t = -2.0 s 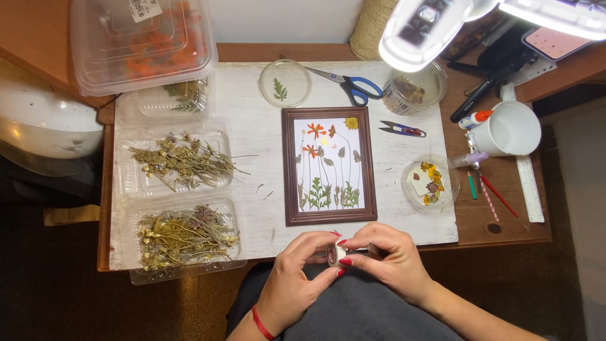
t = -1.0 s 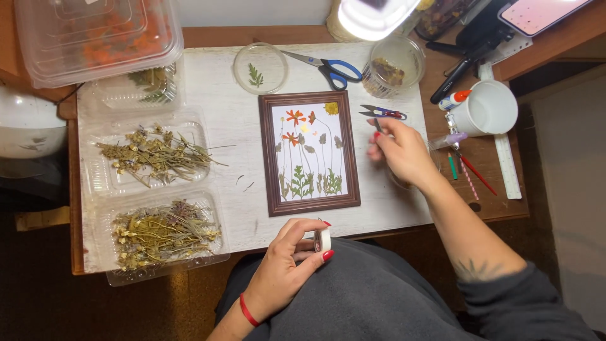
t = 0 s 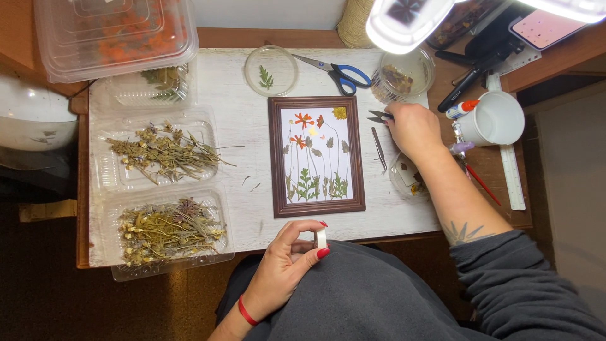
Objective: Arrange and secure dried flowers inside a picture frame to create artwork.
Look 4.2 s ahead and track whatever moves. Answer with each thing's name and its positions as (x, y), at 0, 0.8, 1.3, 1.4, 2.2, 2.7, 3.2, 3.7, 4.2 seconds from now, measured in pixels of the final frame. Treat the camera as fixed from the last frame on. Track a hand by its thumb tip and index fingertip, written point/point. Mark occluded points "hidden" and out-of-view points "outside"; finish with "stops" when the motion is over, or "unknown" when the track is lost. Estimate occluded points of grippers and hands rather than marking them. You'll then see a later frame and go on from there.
blue and red thread snips: (383, 117) (389, 113) (352, 210) (343, 214) (335, 220) (335, 220) (349, 211) (336, 217) (337, 219)
left hand: (324, 251)/(324, 228) (320, 245)/(320, 222) (322, 242)/(320, 219) (321, 242)/(319, 219) (323, 246)/(323, 222) (323, 247)/(322, 223) (325, 243)/(321, 221) (323, 244)/(318, 216) (327, 250)/(326, 223)
right hand: (385, 123)/(390, 117) (407, 122)/(398, 115) (347, 212)/(346, 197) (344, 221)/(344, 207) (333, 229)/(334, 221) (331, 230)/(332, 218) (339, 227)/(339, 229) (339, 222)/(342, 212) (337, 226)/(341, 217)

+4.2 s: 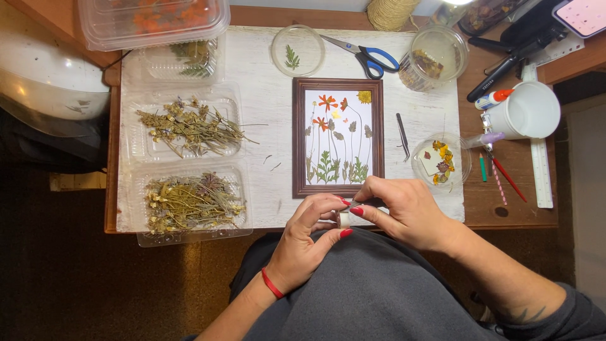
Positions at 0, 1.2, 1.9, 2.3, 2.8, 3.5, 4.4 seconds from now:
small white tape roll: (343, 219) hidden (277, 186) stops
blue and red thread snips: (361, 203) (422, 98) (426, 114) stops
left hand: (344, 233)/(346, 205) (283, 191)/(283, 170) (320, 205)/(338, 195) (328, 210)/(344, 200) (326, 211)/(342, 202) (325, 209)/(340, 202) (322, 209)/(337, 204)
right hand: (357, 210)/(362, 201) (429, 105)/(431, 104) (376, 192)/(377, 174) (355, 210)/(364, 196) (355, 209)/(355, 199) (353, 210)/(355, 201) (349, 210)/(357, 206)

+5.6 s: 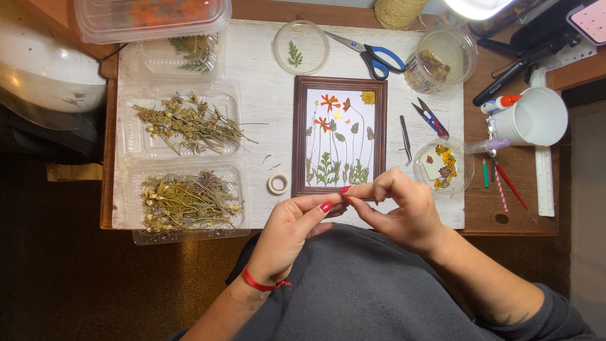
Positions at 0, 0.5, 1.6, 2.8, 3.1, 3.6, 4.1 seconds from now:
black curved tweezers: (405, 139) (405, 139) (408, 132) (397, 146) (392, 152) (423, 133) (393, 98)
left hand: (326, 206)/(341, 199) (326, 199)/(344, 190) (317, 197)/(335, 185) (317, 182)/(338, 170) (317, 183)/(338, 168) (323, 185)/(336, 163) (356, 202)/(372, 182)
right hand: (354, 200)/(381, 197) (395, 161)/(420, 159) (410, 132)/(421, 136) (395, 152)/(390, 140) (386, 158)/(383, 147) (409, 139)/(409, 128) (393, 107)/(395, 101)

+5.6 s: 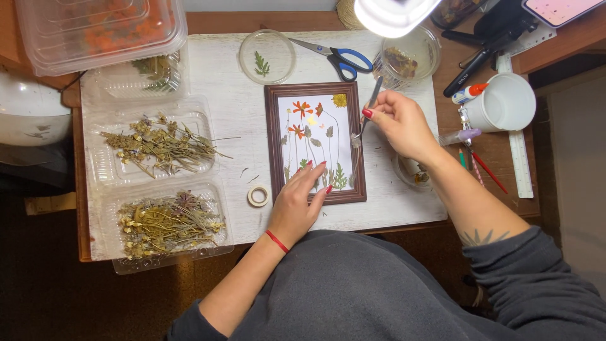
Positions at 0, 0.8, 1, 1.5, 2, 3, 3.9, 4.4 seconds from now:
black curved tweezers: (370, 104) (393, 131) (392, 131) (378, 143) (375, 146) stops
pressed stem with gray-green leaves: (355, 159) (401, 183) (382, 200) stops
left hand: (327, 190)/(326, 166) (330, 194)/(333, 173) (328, 195)/(336, 174) (323, 192)/(339, 161) (320, 191)/(337, 158) (328, 193)/(337, 155) stops
right hand: (369, 113)/(369, 111) (393, 139)/(397, 135) (392, 139)/(397, 133) (382, 147)/(381, 139) (371, 154)/(374, 143) (367, 152)/(371, 145) (365, 151)/(369, 139) (362, 152)/(367, 141)

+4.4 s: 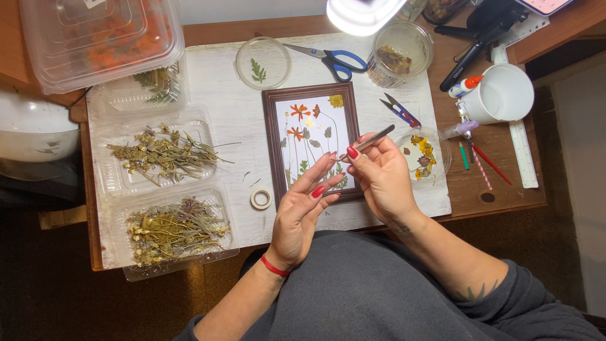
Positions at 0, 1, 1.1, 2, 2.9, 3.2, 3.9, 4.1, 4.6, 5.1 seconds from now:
black curved tweezers: (367, 143) (376, 129) (404, 108) (374, 135) (372, 139) (374, 114) (355, 112) stops
tiny piece of tape: (337, 158) hidden hidden (336, 148) (340, 159) (351, 140) hidden hidden hidden hidden
left hand: (317, 191)/(327, 156) (318, 192)/(325, 155) (316, 193)/(323, 155) (320, 188)/(329, 152) (324, 186)/(324, 149) (327, 191)/(315, 152) (338, 184)/(343, 159) (340, 182)/(345, 157) (343, 175)/(349, 150) (341, 172)/(350, 147)
right hand: (357, 151)/(361, 140) (370, 135)/(371, 127) (390, 118)/(388, 113) (364, 140)/(362, 136) (358, 146)/(358, 146) (364, 126)/(365, 123) (353, 125)/(360, 122) stops

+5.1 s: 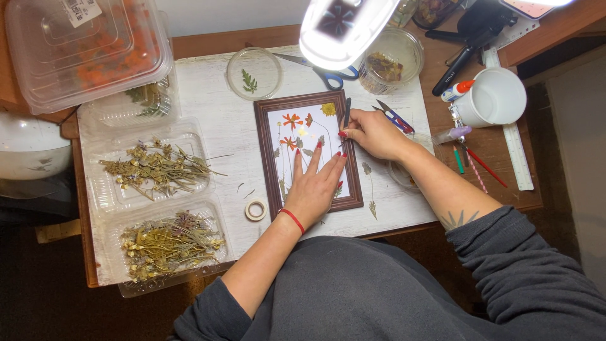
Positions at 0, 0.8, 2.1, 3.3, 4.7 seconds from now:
left hand: (335, 181)/(342, 156) (334, 182)/(340, 157) (341, 182)/(341, 155) (346, 183)/(342, 154) (348, 184)/(342, 153)

